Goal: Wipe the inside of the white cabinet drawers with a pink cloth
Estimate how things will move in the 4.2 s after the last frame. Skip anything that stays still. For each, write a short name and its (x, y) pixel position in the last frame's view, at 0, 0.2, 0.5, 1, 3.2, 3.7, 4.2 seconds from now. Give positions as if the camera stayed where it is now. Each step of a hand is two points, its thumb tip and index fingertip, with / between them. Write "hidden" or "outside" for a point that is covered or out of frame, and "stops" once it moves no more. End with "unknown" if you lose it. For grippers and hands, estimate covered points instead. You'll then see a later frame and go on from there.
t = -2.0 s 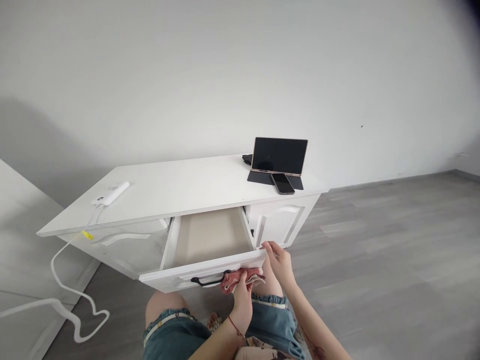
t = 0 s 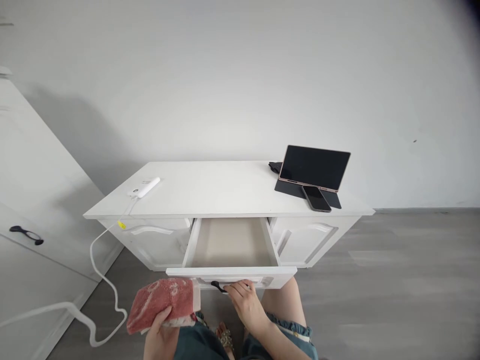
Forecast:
pink cloth: (163, 303) (166, 302) (185, 302) (193, 315) outside (208, 350) (213, 271)
white drawer with black handle: (231, 277) (230, 268) (231, 250) (231, 231) stops
white drawer with black handle: hidden hidden hidden (229, 249) (232, 276) (233, 289) (235, 302)
left hand: (172, 307)/(171, 289) (172, 312)/(168, 291) (186, 310)/(180, 289) (193, 318)/(195, 297) (205, 303)/(206, 294) (199, 281)/(202, 278) (216, 276)/(216, 263)
right hand: (230, 294)/(221, 288) (231, 283)/(222, 280) (230, 260)/(223, 259) (230, 235)/(225, 235) (238, 296)/(231, 284) unknown

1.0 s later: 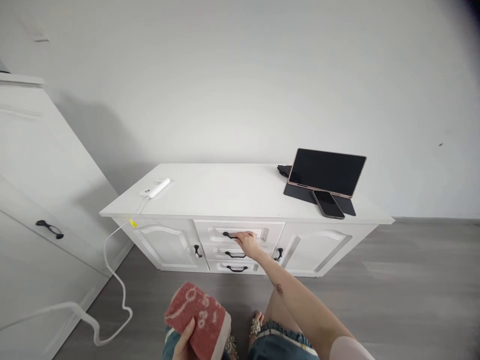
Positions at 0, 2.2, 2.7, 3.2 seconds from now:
pink cloth: (199, 318) outside (213, 356) (220, 274)
white drawer with black handle: (236, 253) (238, 281) (239, 294) (240, 308)
left hand: (200, 321)/(201, 300) (211, 306)/(212, 298) (205, 284)/(209, 280) (223, 280)/(223, 267)
right hand: (237, 238)/(232, 238) (244, 302)/(237, 288) unknown

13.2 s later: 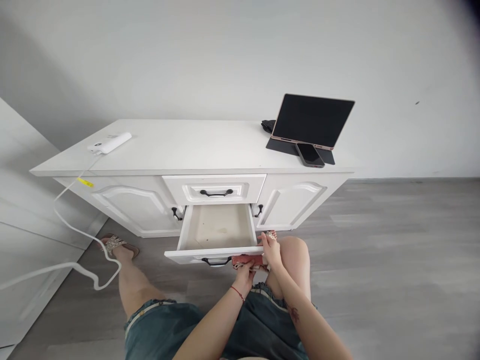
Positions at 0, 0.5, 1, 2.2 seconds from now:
pink cloth: hidden (235, 266) (195, 271) (216, 265)

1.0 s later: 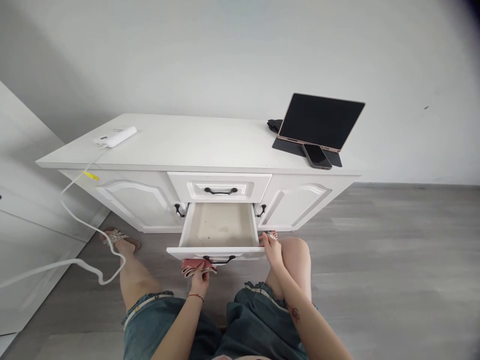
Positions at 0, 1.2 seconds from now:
pink cloth: (197, 267) (218, 263)
left hand: (205, 262)/(200, 264) (228, 260)/(220, 260)

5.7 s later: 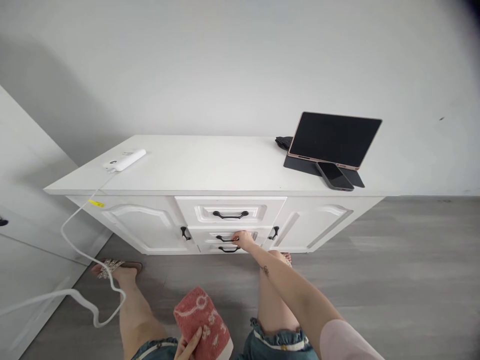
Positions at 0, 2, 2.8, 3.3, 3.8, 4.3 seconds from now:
pink cloth: (203, 323) (236, 350) (214, 347) outside outside outside
white drawer with black handle: (231, 211) (231, 211) (231, 212) (232, 224) stops
left hand: (134, 245)/(130, 245) (125, 279)/(133, 265) (104, 274)/(118, 255) (209, 353)/(215, 337) (214, 359)/(219, 344) outside/(221, 343)

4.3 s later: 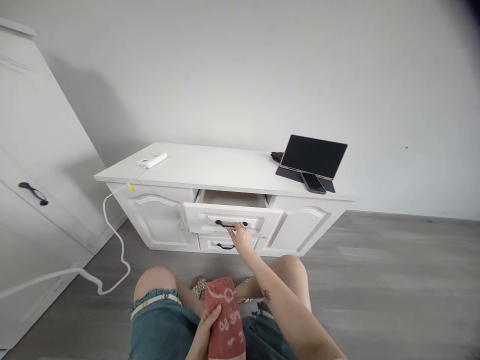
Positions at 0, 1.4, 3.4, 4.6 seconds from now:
pink cloth: (225, 318) hidden (217, 229) (225, 205)
white drawer with black handle: (233, 219) (233, 242) (236, 249) (236, 246)
right hand: (229, 229)/(231, 227) (230, 256)/(230, 256) (235, 268)/(228, 258) (236, 266)/(230, 254)

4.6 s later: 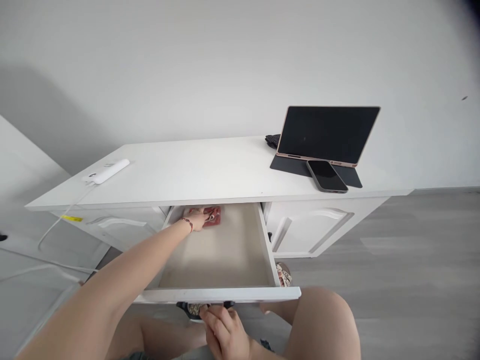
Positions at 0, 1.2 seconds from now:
pink cloth: (207, 216) (242, 272)
left hand: (199, 228)/(213, 215) (231, 286)/(250, 267)

